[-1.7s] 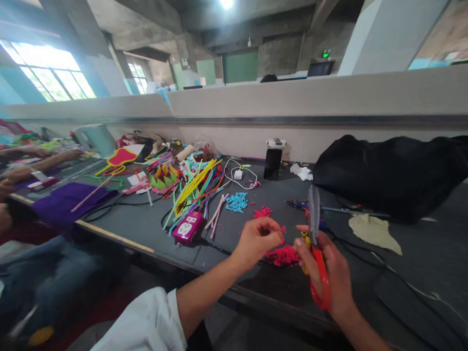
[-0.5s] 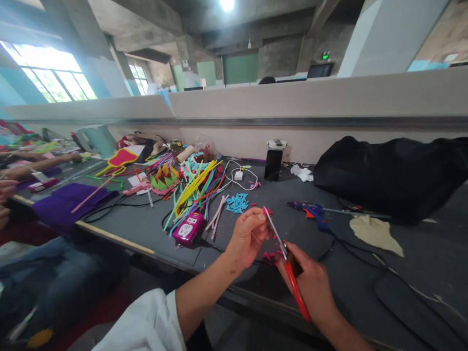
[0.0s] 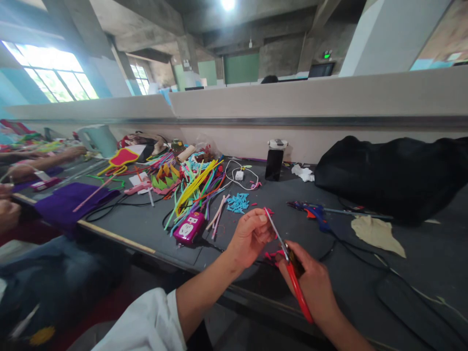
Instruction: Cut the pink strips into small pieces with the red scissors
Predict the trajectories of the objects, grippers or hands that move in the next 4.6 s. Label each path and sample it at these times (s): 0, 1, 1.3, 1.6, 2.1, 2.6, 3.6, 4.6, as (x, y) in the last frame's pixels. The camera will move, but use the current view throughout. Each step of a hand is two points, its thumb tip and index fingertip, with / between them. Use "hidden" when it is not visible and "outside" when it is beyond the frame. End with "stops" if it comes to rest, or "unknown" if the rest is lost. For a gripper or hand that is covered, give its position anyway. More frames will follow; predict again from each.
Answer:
red and yellow handled scissors: (287, 259) (292, 255) (292, 254) (303, 251) (313, 250) (307, 251) (295, 253) (299, 253)
small pink strip: (267, 212) (267, 212) (268, 212) (274, 222) (289, 255) (280, 231) (266, 212) (264, 213)
left hand: (268, 217)/(264, 220) (266, 216)/(262, 222) (269, 219)/(266, 220) (272, 227)/(272, 229) (287, 249)/(284, 252) (278, 236)/(277, 236) (269, 220)/(265, 223) (262, 219)/(263, 222)
right hand: (283, 257)/(280, 246) (284, 255)/(282, 251) (286, 253)/(286, 242) (290, 249)/(291, 237) (294, 248)/(297, 233) unknown

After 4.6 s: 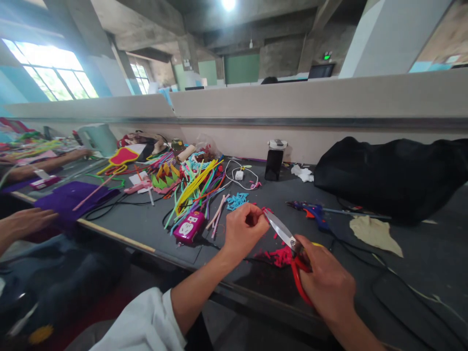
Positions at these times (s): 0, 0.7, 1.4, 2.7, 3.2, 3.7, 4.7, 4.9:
red and yellow handled scissors: (298, 252) (298, 249) (295, 246) (320, 248) (335, 262) (312, 253) (284, 256) (283, 256)
left hand: (262, 218)/(262, 221) (258, 218)/(261, 222) (257, 218)/(259, 223) (260, 217)/(259, 219) (274, 234)/(274, 235) (273, 213)/(270, 218) (267, 212)/(267, 216) (267, 212)/(267, 216)
right hand: (304, 259)/(296, 238) (300, 255)/(298, 235) (305, 258)/(298, 234) (306, 246)/(307, 236) (315, 260)/(318, 241) (300, 251)/(303, 235) (282, 255)/(279, 241) (282, 256)/(280, 242)

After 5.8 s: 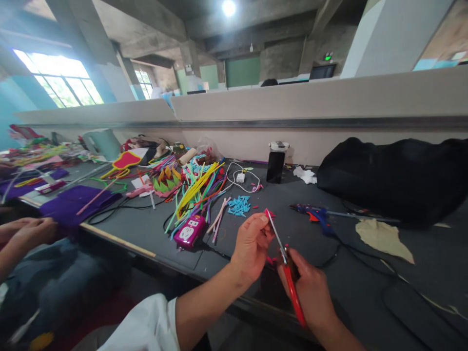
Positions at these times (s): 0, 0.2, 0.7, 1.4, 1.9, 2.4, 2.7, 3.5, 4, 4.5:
red and yellow handled scissors: (286, 262) (290, 259) (326, 251) (322, 252) (288, 262) (289, 262) (289, 262) (338, 256) (328, 253) (292, 263)
small pink strip: (268, 214) (268, 214) (297, 256) (299, 260) (269, 214) (268, 214) (269, 214) (297, 252) (299, 259) (269, 214)
left hand: (268, 218)/(267, 223) (268, 218)/(267, 224) (295, 254)/(293, 254) (297, 257)/(296, 260) (271, 221)/(269, 226) (271, 222)/(269, 225) (271, 221)/(269, 224) (294, 256)/(295, 256) (298, 258)/(296, 260) (272, 224)/(269, 226)
right hand: (282, 262)/(279, 256) (285, 259)/(283, 250) (305, 247)/(304, 233) (304, 246)/(305, 233) (283, 260)/(282, 243) (284, 261)/(284, 245) (286, 262)/(283, 246) (306, 254)/(309, 232) (304, 247)/(304, 241) (281, 258)/(285, 242)

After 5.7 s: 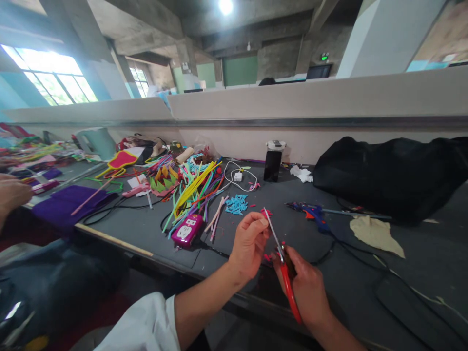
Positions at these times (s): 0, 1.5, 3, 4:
red and yellow handled scissors: (283, 260) (317, 254) (286, 262) (291, 259)
small pink strip: (265, 213) (291, 246) (265, 213) (267, 216)
left hand: (269, 221)/(265, 225) (290, 249)/(289, 252) (270, 225)/(266, 227) (270, 225)/(268, 227)
right hand: (277, 256)/(275, 255) (300, 249)/(298, 239) (281, 258)/(279, 246) (286, 257)/(283, 245)

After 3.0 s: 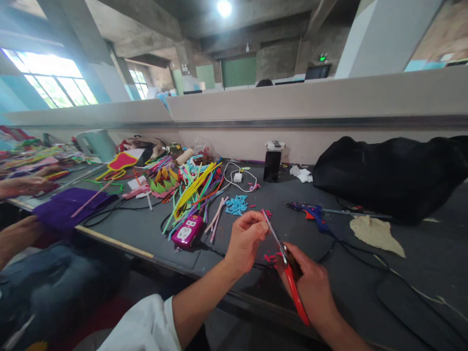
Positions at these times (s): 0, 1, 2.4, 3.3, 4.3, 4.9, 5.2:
red and yellow handled scissors: (286, 262) (291, 259) (314, 253) (283, 261) (315, 249) (322, 257) (317, 255)
small pink strip: (264, 214) (266, 216) (284, 233) (265, 213) (257, 216) hidden hidden
left hand: (269, 225)/(265, 227) (269, 226)/(267, 227) (283, 238)/(281, 240) (267, 222)/(265, 225) (257, 218)/(259, 219) (287, 248)/(283, 245) (279, 244)/(280, 247)
right hand: (281, 259)/(279, 247) (286, 258)/(283, 245) (295, 246)/(295, 231) (278, 258)/(280, 244) (300, 244)/(301, 236) (308, 252)/(307, 242) (304, 252)/(303, 241)

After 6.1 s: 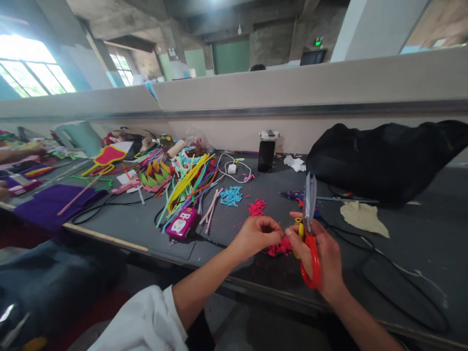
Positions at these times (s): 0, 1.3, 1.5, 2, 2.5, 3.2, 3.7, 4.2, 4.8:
red and yellow handled scissors: (308, 232) (279, 245) (279, 245) (297, 243) (299, 244) (305, 235) (277, 246) stops
small pink strip: (285, 237) (258, 205) (259, 205) (275, 229) (281, 248) (277, 223) (256, 203) stops
left hand: (286, 238)/(282, 239) (260, 211)/(257, 210) (260, 210)/(256, 210) (276, 237)/(273, 236) (280, 251)/(278, 248) (275, 227)/(275, 230) (259, 209)/(256, 214) stops
right hand: (290, 231)/(291, 217) (279, 244)/(275, 230) (280, 245)/(274, 232) (283, 237)/(285, 226) (287, 239)/(289, 224) (288, 231)/(288, 222) (272, 244)/(274, 230) stops

